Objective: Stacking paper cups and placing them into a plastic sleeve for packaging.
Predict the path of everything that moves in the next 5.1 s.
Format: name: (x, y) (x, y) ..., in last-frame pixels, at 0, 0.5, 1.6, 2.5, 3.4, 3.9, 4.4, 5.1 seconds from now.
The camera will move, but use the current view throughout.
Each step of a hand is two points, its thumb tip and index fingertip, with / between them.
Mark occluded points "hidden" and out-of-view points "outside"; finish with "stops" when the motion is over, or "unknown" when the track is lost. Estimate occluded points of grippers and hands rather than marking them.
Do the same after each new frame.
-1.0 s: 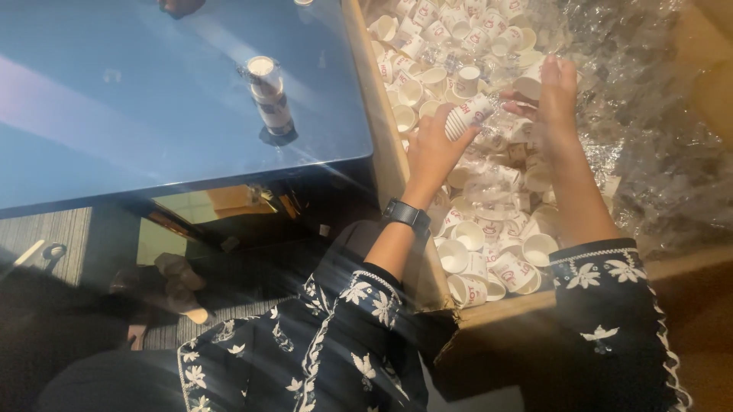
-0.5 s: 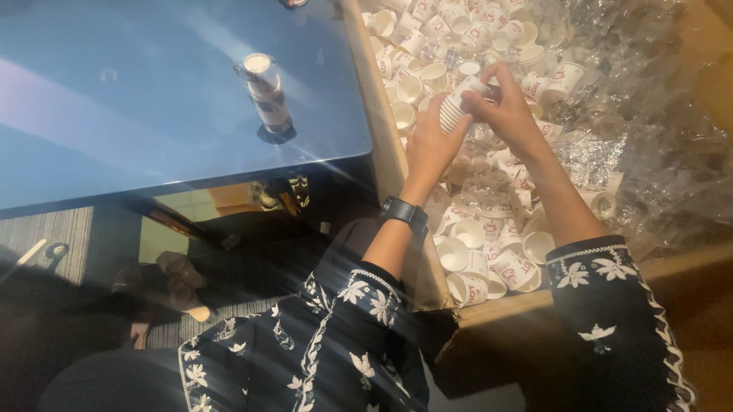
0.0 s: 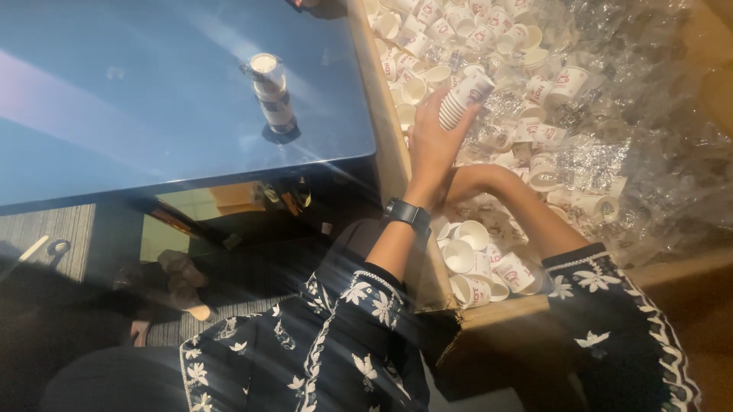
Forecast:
white paper cup with red print: hidden hidden (510, 77) (473, 83) hidden hidden hidden hidden
white paper cup with red print: hidden hidden hidden hidden hidden hidden (511, 82) (476, 88)
left hand: (476, 109)/(447, 87) (475, 107)/(445, 86) (479, 120)/(452, 97) (475, 109)/(448, 82) (475, 119)/(449, 93) (476, 116)/(448, 90) (479, 129)/(456, 102) (471, 116)/(443, 94)
right hand: (444, 211)/(433, 205) (460, 179)/(447, 178) (517, 75)/(510, 58) (432, 204)/(429, 193) (502, 107)/(483, 61) (457, 199)/(435, 194) (503, 82)/(507, 64) (515, 71)/(509, 52)

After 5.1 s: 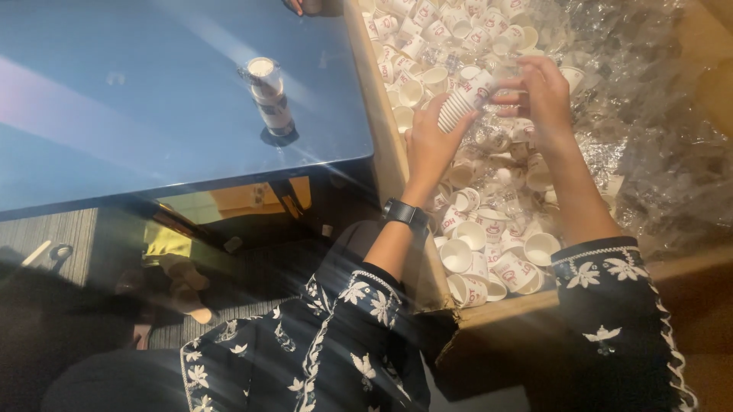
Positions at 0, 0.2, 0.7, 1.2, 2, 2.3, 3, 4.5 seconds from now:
stack of nested white paper cups: (464, 103) (469, 101) (471, 103) (473, 103) (467, 93) (468, 93) (475, 106) (450, 83)
white paper cup with red print: hidden hidden hidden (522, 117) (485, 74) (485, 75) hidden hidden
white paper cup with red print: hidden hidden hidden hidden hidden hidden (513, 74) (461, 57)
left hand: (475, 116)/(447, 94) (479, 114)/(451, 92) (478, 115)/(450, 93) (481, 117)/(453, 95) (474, 107)/(448, 82) (476, 109)/(449, 85) (485, 118)/(459, 95) (449, 129)/(428, 102)
right hand: (519, 71)/(513, 52) (481, 197)/(460, 181) (462, 179)/(453, 175) (516, 105)/(509, 112) (458, 176)/(446, 169) (456, 199)/(443, 193) (495, 84)/(510, 49) (480, 87)/(464, 85)

